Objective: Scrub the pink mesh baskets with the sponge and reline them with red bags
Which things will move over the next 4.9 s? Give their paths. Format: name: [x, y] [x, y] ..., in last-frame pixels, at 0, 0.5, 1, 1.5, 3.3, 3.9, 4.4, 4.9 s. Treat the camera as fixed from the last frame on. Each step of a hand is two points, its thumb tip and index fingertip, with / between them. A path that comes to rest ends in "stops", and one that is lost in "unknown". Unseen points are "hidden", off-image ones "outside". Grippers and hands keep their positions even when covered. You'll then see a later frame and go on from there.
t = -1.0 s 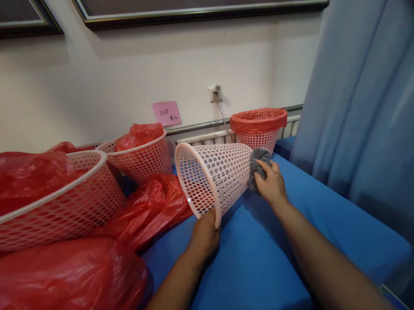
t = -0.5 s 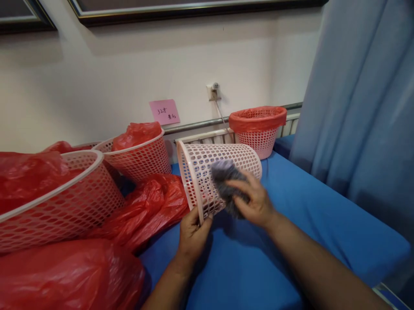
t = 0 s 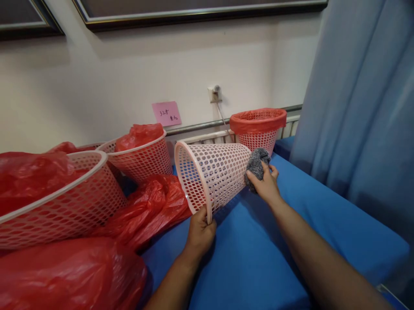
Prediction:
pink mesh basket without liner: [213, 176] [216, 175] [219, 175] [221, 176] hidden [217, 176] [218, 176] [223, 174]
gray scrubbing sponge: [257, 166] [239, 165] [266, 166] [235, 173] [220, 190] [227, 180] [265, 164] [218, 200]
left hand: [213, 224]/[222, 207] [214, 222]/[223, 205] [213, 224]/[224, 205] [217, 212]/[222, 206] unknown
right hand: [246, 174]/[259, 163] [243, 188]/[237, 169] [264, 170]/[263, 157] [246, 190]/[237, 174] [232, 210]/[217, 193] [241, 199]/[229, 180] [262, 172]/[262, 160] [231, 222]/[213, 207]

